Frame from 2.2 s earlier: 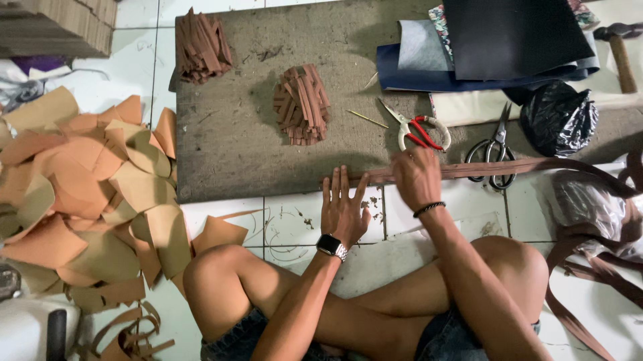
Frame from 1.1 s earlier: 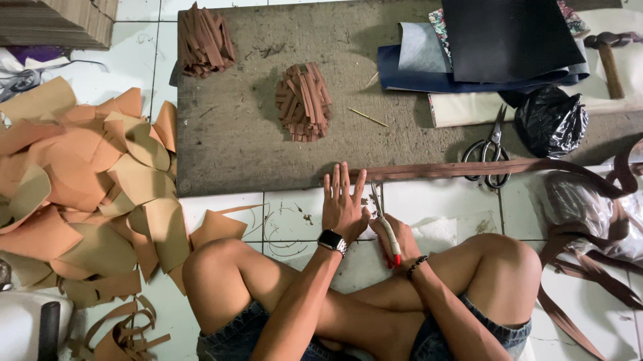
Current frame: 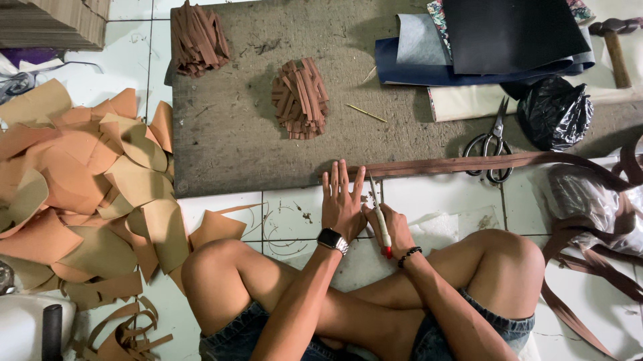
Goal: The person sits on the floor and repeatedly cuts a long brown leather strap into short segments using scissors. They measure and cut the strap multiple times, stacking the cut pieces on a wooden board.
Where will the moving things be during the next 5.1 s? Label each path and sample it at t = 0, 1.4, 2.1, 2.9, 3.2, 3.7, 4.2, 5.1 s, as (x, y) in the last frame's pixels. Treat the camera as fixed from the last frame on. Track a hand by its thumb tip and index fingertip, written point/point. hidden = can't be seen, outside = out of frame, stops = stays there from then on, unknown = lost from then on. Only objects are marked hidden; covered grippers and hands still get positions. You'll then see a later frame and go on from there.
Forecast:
red and white handled scissors: (381, 219) (381, 213) (377, 209) (401, 139) (406, 114) stops
long brown strap: (502, 161) (497, 152) (495, 149) (508, 153) stops
short brown strap piece: hidden hidden hidden (346, 170) (346, 173) (317, 122) (303, 94) hidden
left hand: (360, 201)/(361, 166) (362, 166)/(358, 171) (361, 165)/(357, 171) (351, 164)/(352, 166) (343, 159)/(342, 153) (306, 151)/(299, 139) (329, 159)/(331, 150) (381, 194)/(379, 165)
right hand: (370, 216)/(374, 219) (371, 206)/(372, 208) (366, 202)/(371, 207) (411, 142)/(411, 125) (396, 137)/(397, 129) (322, 125)/(321, 124) (387, 166)/(388, 158) (398, 162)/(404, 160)

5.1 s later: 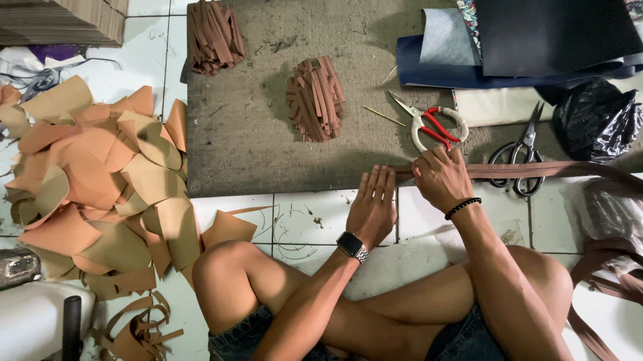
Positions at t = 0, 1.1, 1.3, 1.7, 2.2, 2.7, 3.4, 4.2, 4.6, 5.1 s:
long brown strap: (532, 169) (523, 160) (520, 160) (525, 162) (524, 169) (525, 170) (525, 169) (529, 170) stops
left hand: (394, 203)/(393, 173) (386, 203)/(383, 175) (379, 204)/(375, 176) (375, 207)/(374, 175) (374, 206)/(368, 176) (373, 206)/(367, 177) (370, 209)/(365, 176) (362, 206)/(366, 175) stops
right hand: (414, 170)/(420, 168) (392, 176)/(397, 170) (396, 175)/(400, 172) (409, 171)/(417, 169) (404, 177)/(410, 174) (402, 175)/(409, 175) (402, 175)/(408, 174) (391, 210)/(396, 177) (400, 212)/(414, 176) (403, 214)/(416, 175)

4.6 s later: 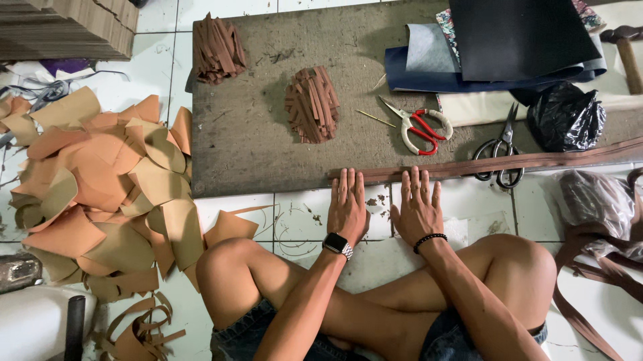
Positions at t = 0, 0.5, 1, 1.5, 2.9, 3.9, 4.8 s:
red and white handled scissors: (414, 123) (414, 123) (414, 123) (412, 129) (391, 223) (389, 223) (388, 215)
left hand: (357, 202)/(360, 173) (357, 204)/(360, 174) (364, 211)/(368, 175) (363, 211)/(366, 175) (375, 214)/(368, 174) (377, 171)/(369, 175) (371, 170)/(368, 173)
right hand: (393, 208)/(405, 174) (396, 210)/(407, 173) (416, 179)/(429, 155) (419, 142)/(422, 110) (376, 213)/(383, 224) (382, 220)/(386, 219) (376, 208)/(380, 211)

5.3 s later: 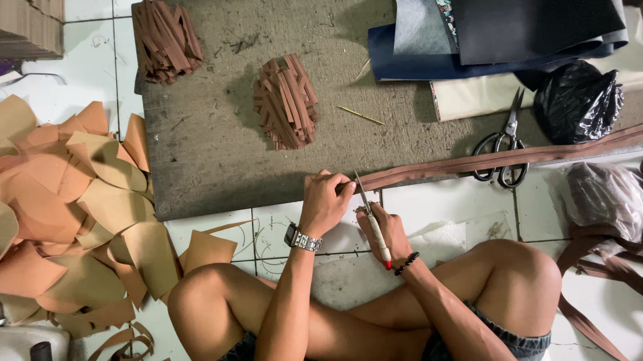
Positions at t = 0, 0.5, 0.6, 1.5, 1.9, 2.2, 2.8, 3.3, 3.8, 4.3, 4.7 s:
red and white handled scissors: (375, 224) (385, 217) (390, 205) (413, 126) stops
long brown strap: (507, 157) (515, 161) (515, 161) (515, 161) (515, 161) (518, 162) (514, 165) (511, 172) stops
short brown strap piece: hidden (339, 186) (338, 182) (313, 141) (281, 104) (281, 104) hidden hidden hidden hidden hidden
left hand: (355, 184)/(351, 187) (349, 181)/(348, 183) (343, 181)/(345, 177) (297, 175)/(301, 164) (303, 177)/(304, 167) (321, 182)/(323, 174) (346, 178)/(339, 180) (362, 196)/(355, 172) (365, 204)/(346, 172) (359, 205)/(341, 173) (358, 204)/(339, 173)
right hand: (361, 215)/(368, 221) (372, 211)/(376, 203) (394, 199)/(395, 191) (310, 151)/(315, 151) (357, 161)/(359, 153) (388, 181)/(389, 169) (359, 185)/(361, 179) (367, 181)/(366, 177) (380, 182)/(381, 170) (375, 181)/(376, 179) (374, 181)/(375, 179)

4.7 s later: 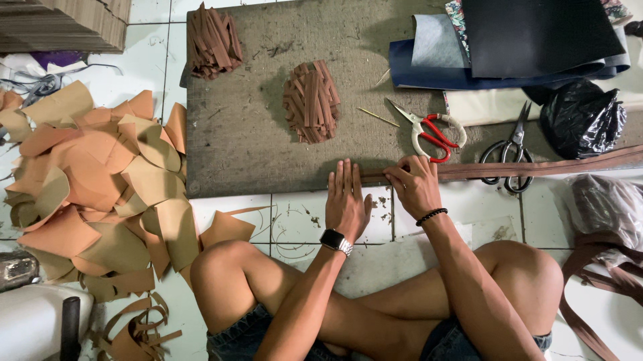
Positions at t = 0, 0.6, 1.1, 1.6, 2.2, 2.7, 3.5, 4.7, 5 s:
red and white handled scissors: (426, 129) (426, 129) (426, 129) (419, 129) (396, 233) (394, 230) (390, 225) (388, 220) (388, 219)
left hand: (371, 195)/(356, 165) (372, 200)/(369, 167) (372, 204)/(369, 169) (367, 203)/(367, 170) (367, 207)/(368, 170) (365, 204)/(369, 169) (368, 202)/(371, 169) (368, 172)/(364, 176) (369, 172)/(365, 177)
right hand: (387, 175)/(388, 173) (390, 175)/(388, 174) (406, 180)/(393, 175) (423, 138)/(418, 117) (381, 230)/(379, 227) (378, 224)/(380, 235) (381, 218)/(386, 226) (371, 213)/(374, 218) (374, 211)/(377, 219)

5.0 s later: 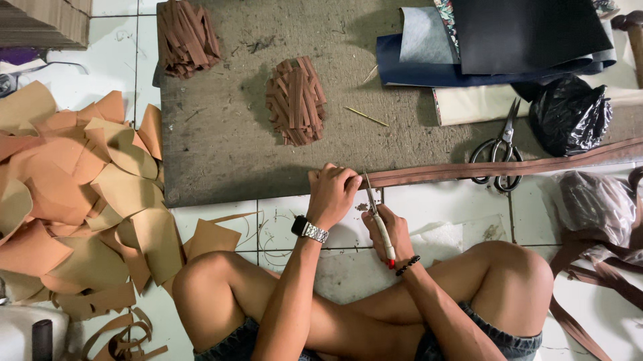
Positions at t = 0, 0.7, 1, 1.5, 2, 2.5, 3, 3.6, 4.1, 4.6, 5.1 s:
red and white handled scissors: (380, 223) (377, 220) (384, 209) (408, 124) stops
long brown strap: (507, 168) (509, 170) (509, 170) (509, 170) (509, 170) (508, 172) (511, 173) (521, 172) (520, 172) (521, 171) (514, 173)
short brown strap piece: hidden (354, 181) (349, 178) (349, 176) (312, 129) (294, 95) (294, 95) hidden hidden hidden hidden
left hand: (360, 177)/(355, 181) (360, 176)/(355, 179) (353, 178)/(350, 181) (347, 169)/(349, 161) (292, 166)/(293, 156) (309, 168)/(310, 160) (360, 180)/(364, 172) (366, 174)/(359, 173) (348, 173)/(345, 176) (359, 175)/(354, 177) (328, 182)/(328, 185)
right hand: (366, 216)/(369, 224) (368, 209)/(370, 218) (374, 203)/(384, 200) (388, 150)/(388, 143) (311, 133)/(315, 138) (387, 166)/(384, 161) (406, 173)/(409, 172) (406, 174)/(406, 171) (410, 177)/(410, 170) (407, 177)/(408, 173) (391, 179)/(394, 174)

